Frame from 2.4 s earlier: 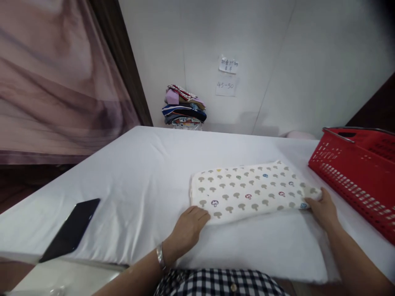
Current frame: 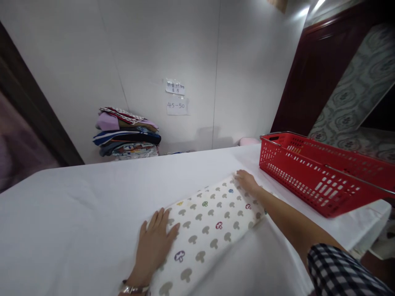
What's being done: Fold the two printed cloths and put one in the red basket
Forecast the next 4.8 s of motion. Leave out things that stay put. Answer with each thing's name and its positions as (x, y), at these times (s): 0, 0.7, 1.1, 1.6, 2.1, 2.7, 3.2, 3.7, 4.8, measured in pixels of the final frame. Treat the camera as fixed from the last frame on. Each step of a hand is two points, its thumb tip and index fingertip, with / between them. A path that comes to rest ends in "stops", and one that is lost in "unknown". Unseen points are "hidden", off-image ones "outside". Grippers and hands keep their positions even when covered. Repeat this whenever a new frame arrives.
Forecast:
white mushroom-print cloth: (211, 224) (211, 224) (211, 224) (211, 224) (211, 224) (212, 225) (189, 225) (193, 225) (191, 235)
left hand: (175, 226)/(168, 211) (175, 226)/(169, 211) (175, 226)/(169, 211) (174, 224)/(169, 211) (159, 222)/(150, 217) (150, 213)/(144, 216) (125, 218)/(121, 226) (128, 244)/(114, 234) (193, 203)/(194, 196)
right hand: (237, 177)/(236, 173) (239, 173)/(240, 174) (237, 177)/(236, 173) (231, 199)/(230, 190) (222, 237)/(217, 226) (246, 215)/(243, 207) (250, 201)/(250, 193) unknown

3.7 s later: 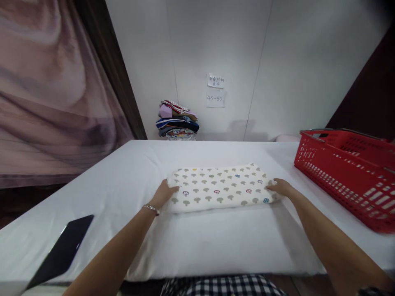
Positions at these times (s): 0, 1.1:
white mushroom-print cloth: (220, 187) (215, 197)
left hand: (178, 186)/(170, 180) (221, 176)/(222, 172)

